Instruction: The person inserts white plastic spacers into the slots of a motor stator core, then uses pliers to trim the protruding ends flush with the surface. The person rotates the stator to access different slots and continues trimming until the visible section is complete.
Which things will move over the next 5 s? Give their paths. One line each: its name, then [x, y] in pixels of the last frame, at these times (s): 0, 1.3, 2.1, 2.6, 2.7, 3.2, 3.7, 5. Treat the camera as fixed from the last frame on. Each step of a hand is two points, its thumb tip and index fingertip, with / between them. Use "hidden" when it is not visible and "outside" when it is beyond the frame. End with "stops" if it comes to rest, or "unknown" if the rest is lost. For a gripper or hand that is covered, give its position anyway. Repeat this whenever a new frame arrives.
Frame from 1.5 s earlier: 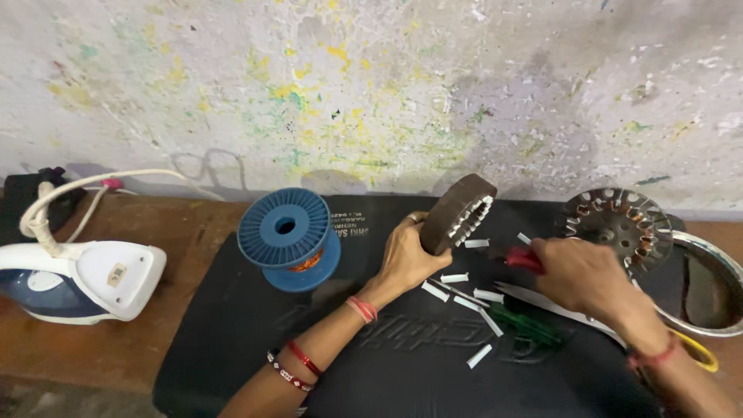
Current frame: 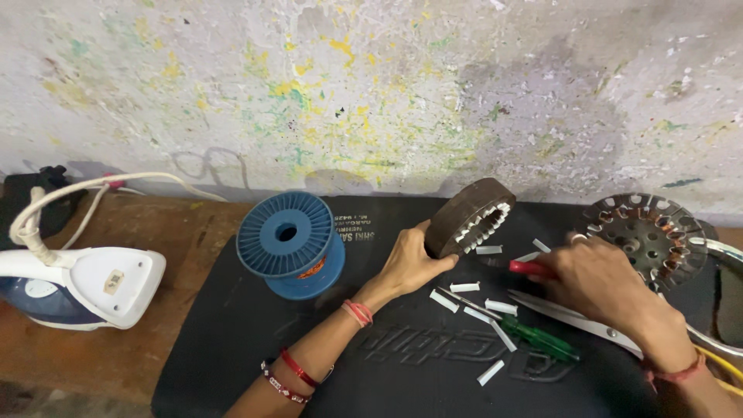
brown ring-shaped stator core: [470, 218] [461, 213] [466, 214] [464, 218] [463, 217] [459, 218] [441, 206] [461, 216]
red-handled pliers: [528, 268] [506, 253] [506, 256] [508, 259] [507, 259] [509, 253] stops
right hand: [543, 277]/[535, 258] [525, 279]/[523, 244] [539, 277]/[534, 254] [543, 279]/[540, 262] [544, 279]/[541, 263] [534, 286]/[538, 245] [543, 274]/[543, 221] [535, 272]/[530, 222]

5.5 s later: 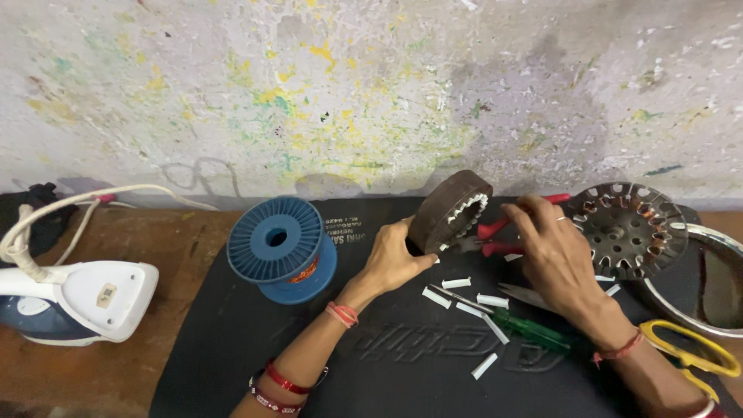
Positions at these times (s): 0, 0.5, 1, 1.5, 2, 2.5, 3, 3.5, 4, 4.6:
red-handled pliers: [492, 238] [485, 245] [491, 259] [473, 251] [479, 265] [481, 257] [501, 249] [496, 240] stops
left hand: [434, 257]/[432, 221] [433, 252]/[420, 216] [464, 275]/[460, 256] [465, 251]/[456, 263] [475, 263]/[456, 269] [469, 262]/[440, 274] [434, 226]/[414, 216] [446, 229]/[435, 220] [452, 233]/[429, 203] [464, 194]/[452, 183]
right hand: [534, 250]/[508, 207] [520, 255]/[498, 215] [522, 255]/[503, 231] [487, 265]/[488, 231] [495, 269]/[485, 240] [480, 269]/[482, 238] [497, 257]/[506, 228] [507, 249]/[508, 218] [501, 250]/[513, 234] [500, 252]/[513, 235]

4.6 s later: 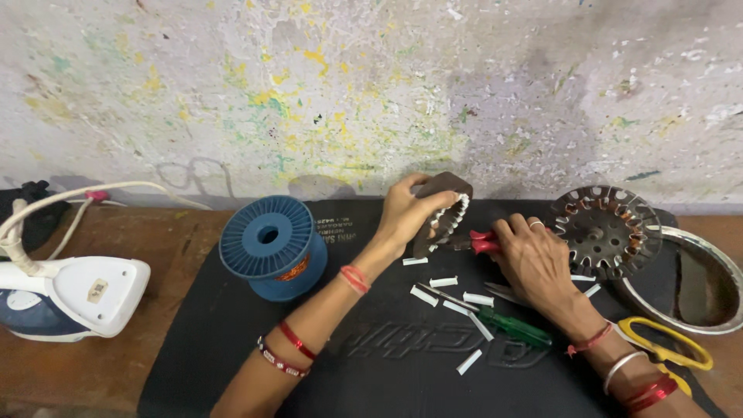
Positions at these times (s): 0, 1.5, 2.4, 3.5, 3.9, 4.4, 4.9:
brown ring-shaped stator core: [441, 214] [392, 234] [396, 235] [404, 226] [405, 225] [426, 231] [429, 234]
red-handled pliers: [481, 242] [469, 236] [468, 234] [473, 251] [475, 247] [489, 261] [551, 245]
white plastic spacer: hidden hidden hidden hidden hidden [446, 254] [485, 237]
left hand: [453, 195]/[441, 184] [372, 230]/[363, 223] [382, 229]/[368, 224] [405, 224]/[389, 211] [401, 223]/[390, 208] [425, 238]/[409, 209] [427, 241]/[412, 207]
right hand: [488, 251]/[500, 235] [491, 240]/[487, 226] [490, 244]/[487, 229] [488, 258]/[485, 251] [493, 255]/[489, 247] [506, 269]/[493, 259] [569, 264]/[556, 258]

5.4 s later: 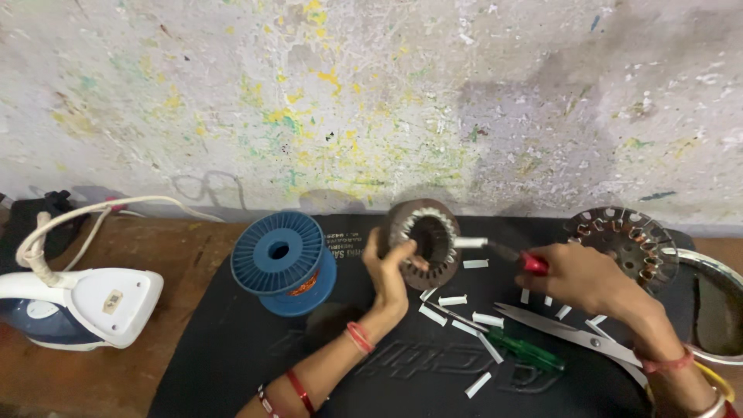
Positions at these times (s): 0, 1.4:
red-handled pliers: [531, 262] [513, 287]
white plastic spacer: [469, 243] [445, 275]
left hand: [407, 241]/[400, 230] [426, 271]/[420, 210]
right hand: [520, 284]/[534, 282] [538, 297]/[524, 260]

